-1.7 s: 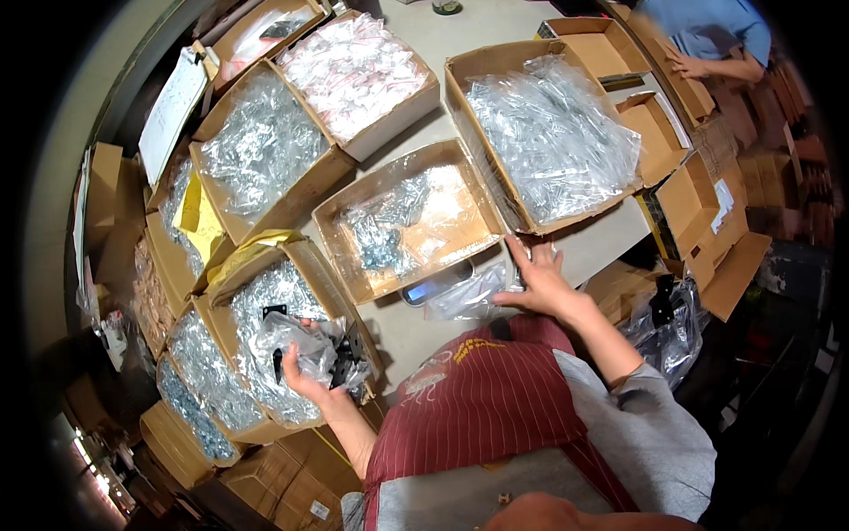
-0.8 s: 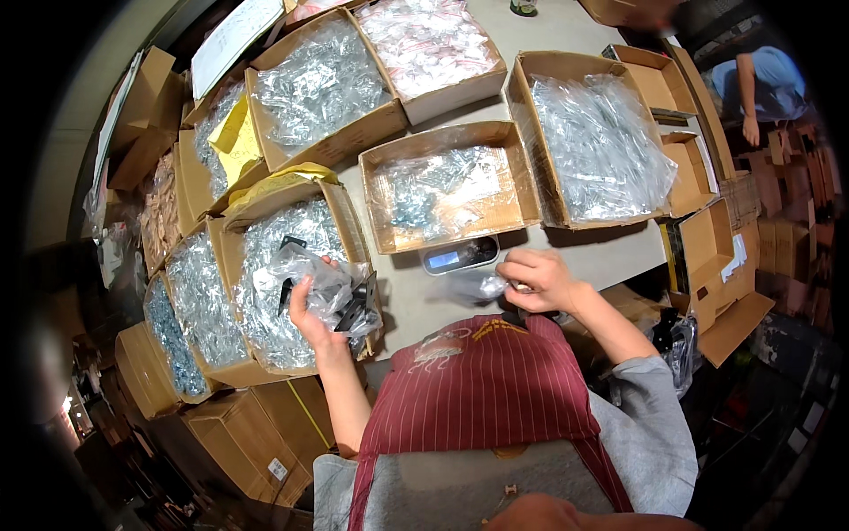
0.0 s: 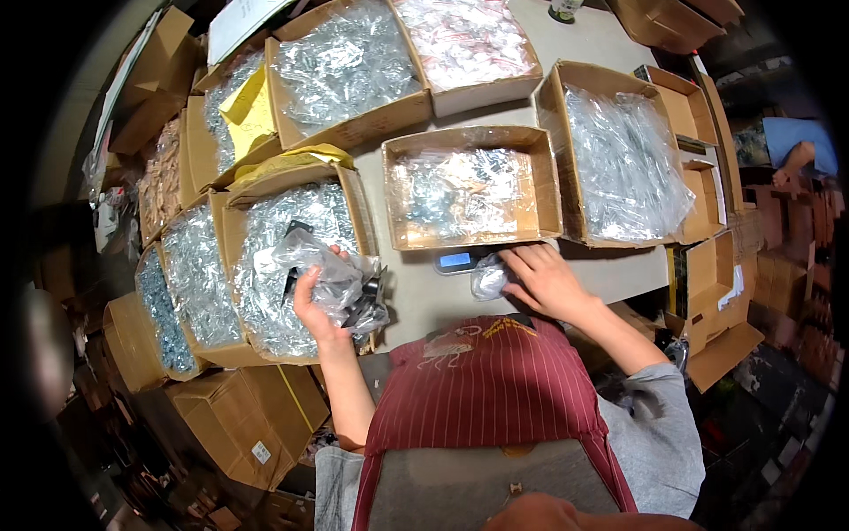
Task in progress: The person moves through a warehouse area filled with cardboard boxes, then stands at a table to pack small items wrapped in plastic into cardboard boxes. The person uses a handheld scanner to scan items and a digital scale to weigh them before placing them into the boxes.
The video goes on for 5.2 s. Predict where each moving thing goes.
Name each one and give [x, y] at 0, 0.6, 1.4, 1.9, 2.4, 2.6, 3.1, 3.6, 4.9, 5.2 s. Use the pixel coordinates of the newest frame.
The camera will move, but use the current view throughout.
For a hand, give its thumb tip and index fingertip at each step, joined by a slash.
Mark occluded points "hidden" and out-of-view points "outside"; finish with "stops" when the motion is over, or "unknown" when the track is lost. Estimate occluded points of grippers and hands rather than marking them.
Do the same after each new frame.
bunch of black brackets in clear plastic bags: [333, 280] [332, 279] [334, 278] [332, 278] [331, 282] [334, 286] [419, 278] [519, 258] [682, 114] [682, 114]
clear zip bag with a dark metal part: [496, 275] [520, 262] [486, 182] stops
left hand: [312, 270]/[325, 249] [310, 269]/[323, 246] [312, 270]/[322, 247] [312, 269]/[322, 246] [316, 282]/[317, 247] [330, 301]/[313, 248] [425, 303]/[410, 263] [516, 272]/[519, 258] [568, 71]/[574, 62] [394, 222]/[403, 208]
right hand: [513, 284]/[511, 263] [520, 288]/[522, 249] [617, 235]/[613, 229] [609, 248]/[606, 248] [606, 251]/[603, 251] [606, 252]/[602, 253] [587, 271]/[584, 272] [575, 288]/[571, 258] [616, 257]/[617, 253] [570, 273]/[564, 270]

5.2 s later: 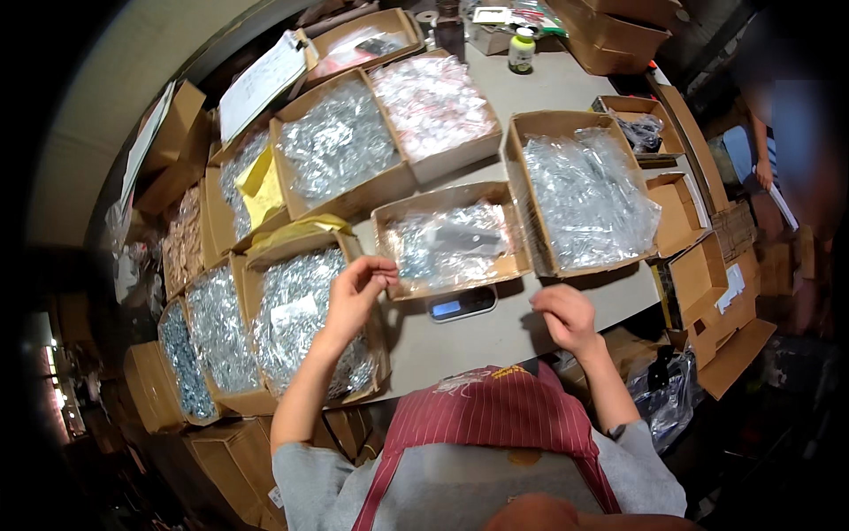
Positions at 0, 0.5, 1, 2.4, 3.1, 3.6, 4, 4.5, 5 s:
clear zip bag with a dark metal part: [466, 236] [461, 235] [523, 264] [471, 325] [481, 335] [501, 346] [490, 360] [479, 347] [501, 348]
left hand: [388, 277]/[395, 265] [372, 367]/[372, 355] [382, 327]/[383, 311] [457, 336]/[452, 311] [456, 346]/[460, 329] [433, 338]/[442, 304] [449, 348]/[457, 330] [442, 346]/[440, 339] [461, 352]/[461, 344]
right hand: [549, 304]/[542, 302] [478, 249]/[485, 225] [547, 268]/[526, 231] [487, 337]/[478, 321] [488, 343]/[494, 327] [539, 387]/[526, 365] [547, 398]/[532, 384] [507, 353]/[508, 336] [502, 349]/[502, 349]

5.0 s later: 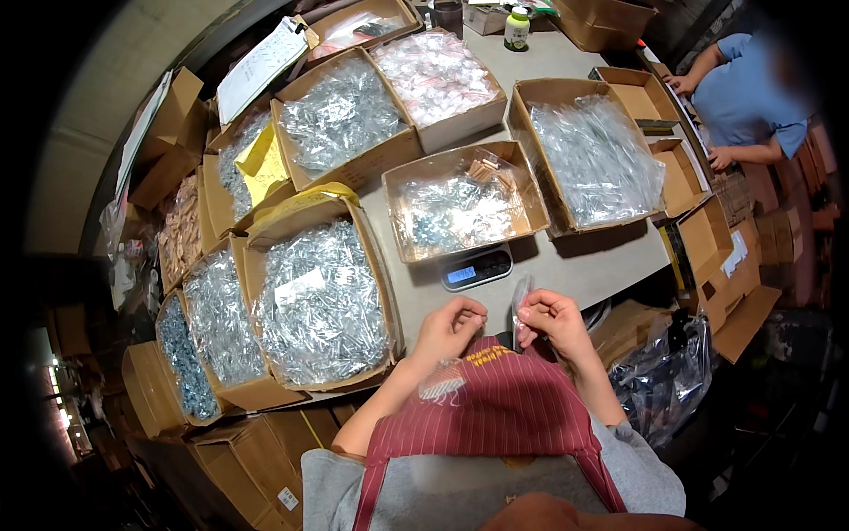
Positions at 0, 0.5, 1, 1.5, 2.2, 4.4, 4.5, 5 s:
clear zip bag with a dark metal part: [521, 311] [487, 305] [481, 303] [496, 301] [494, 312] [488, 295] [489, 294] [493, 267]
left hand: [479, 320]/[478, 312] [494, 318]/[486, 321] [491, 320]/[483, 322] [483, 322]/[474, 322] [476, 299]/[479, 308] [479, 298]/[477, 286] [476, 300]/[478, 290] [450, 392]/[454, 389]
right hand: [523, 311]/[522, 312] [498, 320]/[506, 321] [495, 323]/[501, 329] [523, 289]/[524, 287] [514, 303]/[508, 287] [491, 316]/[471, 261] [491, 314]/[472, 263] [506, 294]/[491, 256]

